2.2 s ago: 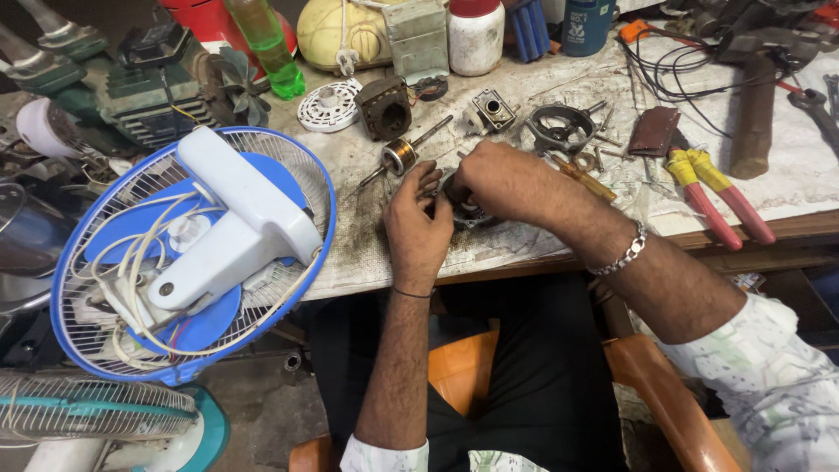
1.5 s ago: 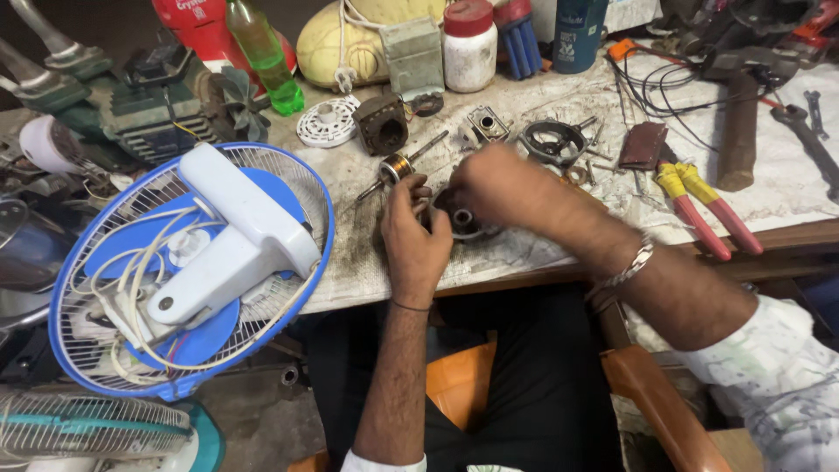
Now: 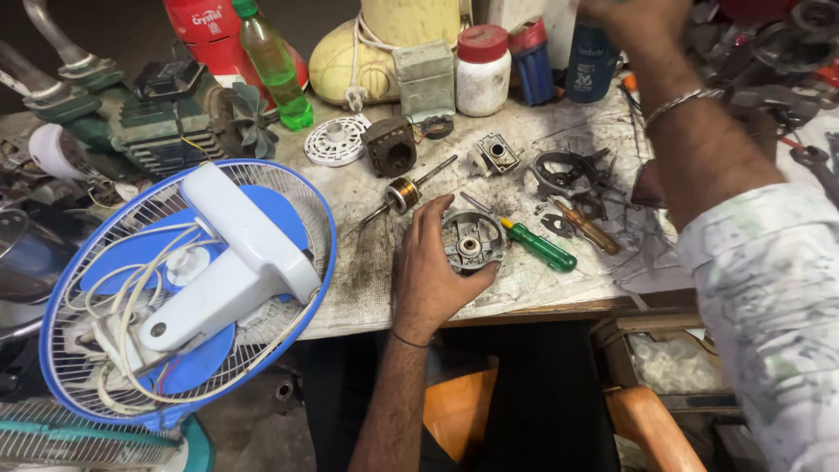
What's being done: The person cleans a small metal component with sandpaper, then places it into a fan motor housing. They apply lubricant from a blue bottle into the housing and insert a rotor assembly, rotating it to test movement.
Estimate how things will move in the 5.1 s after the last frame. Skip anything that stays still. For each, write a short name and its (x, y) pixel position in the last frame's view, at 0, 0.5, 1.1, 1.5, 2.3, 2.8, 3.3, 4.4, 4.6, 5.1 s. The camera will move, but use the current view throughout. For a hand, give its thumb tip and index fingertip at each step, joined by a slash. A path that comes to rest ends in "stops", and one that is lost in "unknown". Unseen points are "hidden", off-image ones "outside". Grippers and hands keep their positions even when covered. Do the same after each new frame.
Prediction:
blue lubricant bottle: (575, 60) (559, 57) (564, 137) (568, 144) (562, 145) (571, 138) (566, 146) (573, 141) (571, 139) (560, 147)

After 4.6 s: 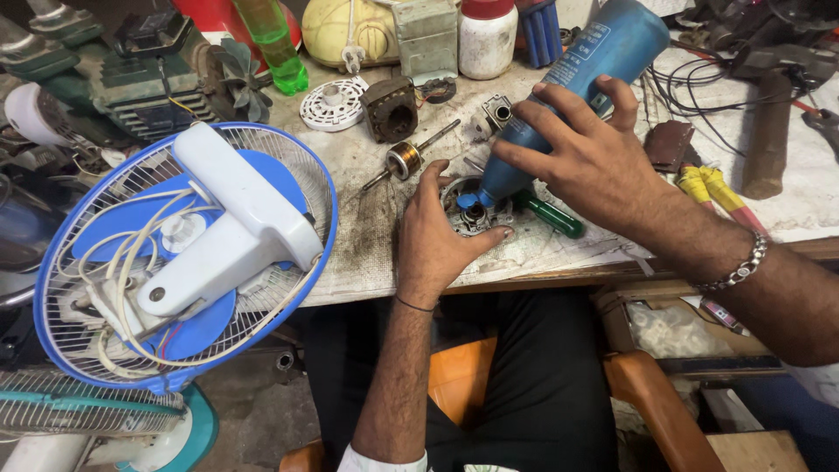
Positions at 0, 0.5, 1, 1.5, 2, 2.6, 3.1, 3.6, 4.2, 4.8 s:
blue lubricant bottle: (577, 98) (565, 106) (562, 98) (574, 93) (565, 100) (579, 91) (594, 83) (588, 92) (579, 90) (567, 92)
right hand: (544, 162)/(501, 149) (527, 174)/(492, 160) (522, 166)/(487, 150) (542, 155)/(499, 144) (525, 168)/(490, 156) (542, 164)/(499, 147) (563, 165)/(516, 136) (546, 167)/(510, 147) (544, 159)/(502, 141) (527, 156)/(493, 144)

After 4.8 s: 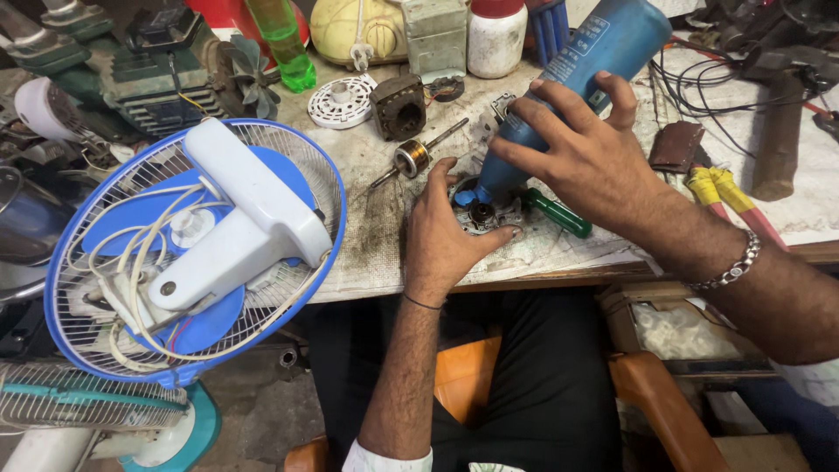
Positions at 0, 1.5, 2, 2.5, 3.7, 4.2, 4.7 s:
blue lubricant bottle: (577, 96) hidden hidden (601, 16) (607, 8) (603, 5) (598, 47)
left hand: (514, 232)/(449, 157) (514, 237)/(446, 162) (516, 237)/(449, 164) (503, 238)/(460, 154) (506, 228)/(456, 153) (506, 228)/(459, 152) (500, 238)/(471, 154)

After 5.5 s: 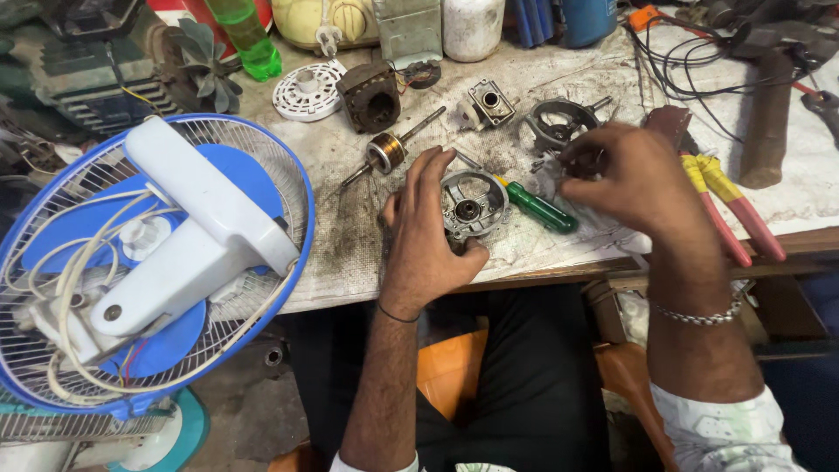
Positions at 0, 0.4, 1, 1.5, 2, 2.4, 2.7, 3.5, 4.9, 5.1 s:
silver round motor housing: (471, 206) (462, 209) (463, 209) (463, 209) (464, 208) (472, 212) (469, 212) (468, 212) (458, 224) (458, 225)
small dark metal retainer plate: (501, 202) (476, 212) (472, 208) (470, 210) (468, 210) (468, 213) (465, 217) (466, 218) (456, 229) (457, 230)
left hand: (476, 246)/(444, 149) (470, 248)/(442, 154) (475, 247)/(444, 152) (476, 246)/(445, 152) (477, 244)/(446, 160) (489, 240)/(461, 186) (468, 227)/(458, 197) (460, 229)/(456, 202) (450, 234)/(442, 208) (446, 234)/(441, 208)
right hand: (567, 189)/(568, 162) (485, 226)/(475, 195) (484, 223)/(469, 203) (485, 219)/(471, 201) (484, 218)/(467, 202) (571, 165)/(569, 143) (556, 185)/(553, 164) (542, 166)/(537, 160) (633, 168)/(631, 152) (597, 191)/(604, 177)

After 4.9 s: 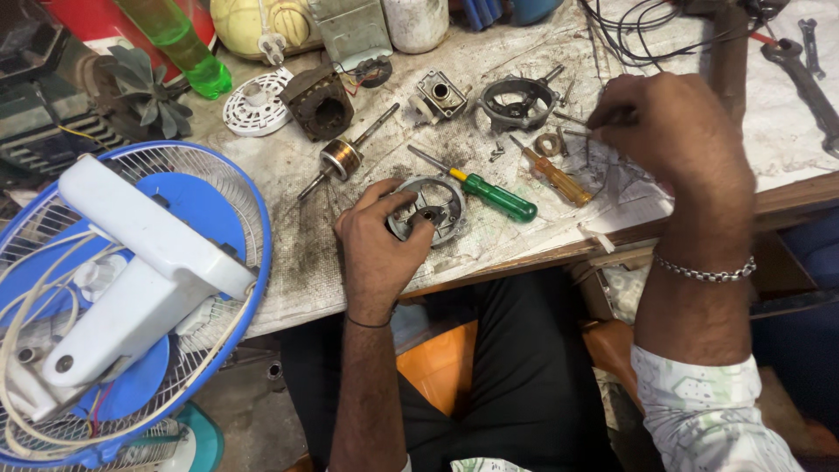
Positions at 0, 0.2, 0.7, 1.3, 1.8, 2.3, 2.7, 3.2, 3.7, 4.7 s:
green-handled screwdriver: (478, 186) (478, 186) (478, 186) (525, 147) (548, 175) (512, 183) stops
amber-handled screwdriver: (556, 176) (556, 176) (551, 154) (545, 151) (540, 149) (540, 149) (570, 166) (578, 147) (596, 132) (634, 100)
left hand: (423, 222)/(413, 198) (419, 222)/(412, 198) (419, 220)/(414, 199) (413, 217)/(413, 198) (407, 216)/(413, 199) (403, 214)/(418, 197) (405, 215)/(418, 196) stops
right hand: (600, 134)/(596, 118) (566, 161)/(573, 146) (572, 167)/(573, 138) (555, 178)/(560, 158) (577, 196)/(576, 167) (542, 202)/(543, 177) (603, 159)/(608, 132) (609, 156)/(616, 135) (641, 70)/(635, 58) (604, 108)/(612, 95)

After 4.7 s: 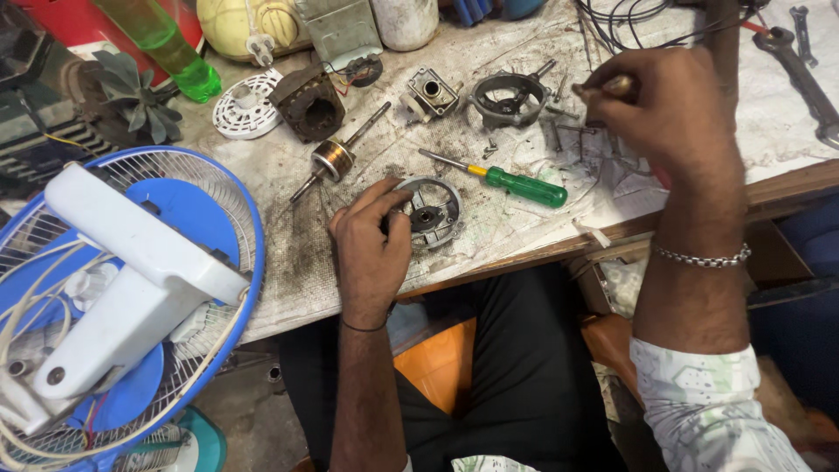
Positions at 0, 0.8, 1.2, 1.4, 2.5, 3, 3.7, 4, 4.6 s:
green-handled screwdriver: (501, 178) (501, 178) (501, 178) (501, 178) (546, 148) (536, 149) stops
amber-handled screwdriver: (616, 88) (586, 88) (669, 57) (628, 75) (580, 138) (570, 130) (591, 125) (605, 119) (597, 124)
silver round motor housing: (425, 212) (427, 215) (427, 216) (426, 217) (379, 198) (424, 207) stops
dark grey motor end cover: (507, 100) (535, 76) (603, 32) (571, 63) (552, 93) stops
small dark metal retainer plate: (425, 218) (425, 218) (425, 218) (425, 218) (377, 203) (423, 217) stops
left hand: (396, 214)/(407, 195) (398, 215)/(408, 196) (397, 215)/(408, 195) (396, 215)/(406, 194) (339, 189)/(348, 162) (393, 201)/(386, 152) (374, 218)/(362, 174) (411, 205)/(399, 154) (497, 181)/(516, 117)
right hand: (588, 97)/(595, 84) (561, 89)/(564, 74) (638, 54)/(647, 42) (607, 79)/(613, 62) (569, 174)/(581, 144) (550, 158)/(559, 114) (565, 155)/(579, 109) (584, 146)/(594, 107) (574, 151)/(580, 116)

